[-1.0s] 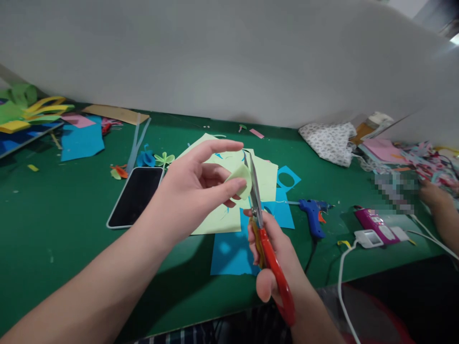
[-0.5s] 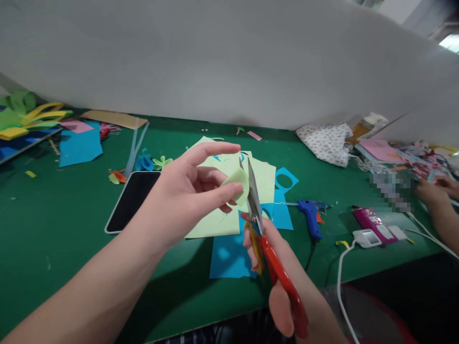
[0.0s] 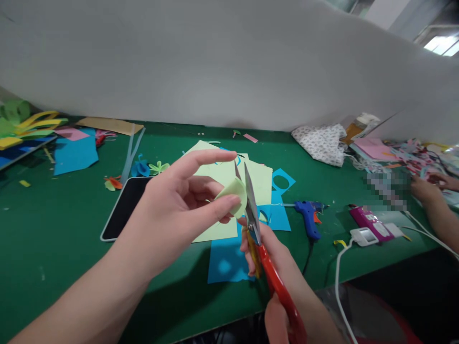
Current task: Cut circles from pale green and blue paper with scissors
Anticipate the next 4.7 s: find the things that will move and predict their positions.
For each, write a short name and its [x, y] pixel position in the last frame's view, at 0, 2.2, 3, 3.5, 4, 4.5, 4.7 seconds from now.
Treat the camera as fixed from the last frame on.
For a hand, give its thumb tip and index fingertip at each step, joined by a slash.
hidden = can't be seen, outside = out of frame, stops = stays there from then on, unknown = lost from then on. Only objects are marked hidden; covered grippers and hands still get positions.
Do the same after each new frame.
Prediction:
small folded pale green paper piece: [236, 195] [232, 198] [230, 198] [231, 198] [230, 199] [228, 200] [226, 201]
left hand: [239, 196]/[240, 161] [237, 204]/[238, 159] [233, 208]/[234, 156] [236, 208]/[236, 158] [238, 207]/[237, 157] [234, 209]/[238, 160] [231, 209]/[236, 161]

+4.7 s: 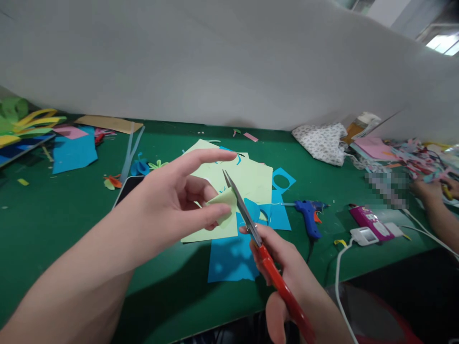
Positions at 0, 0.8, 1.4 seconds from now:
red and yellow handled scissors: [260, 243] [298, 209] [299, 210]
small folded pale green paper piece: [225, 200] [258, 208] [262, 211]
left hand: [230, 208]/[236, 159] [269, 214]/[258, 216] [264, 208]/[257, 209]
right hand: outside/[234, 231] [261, 220]/[281, 203] [261, 223]/[278, 207]

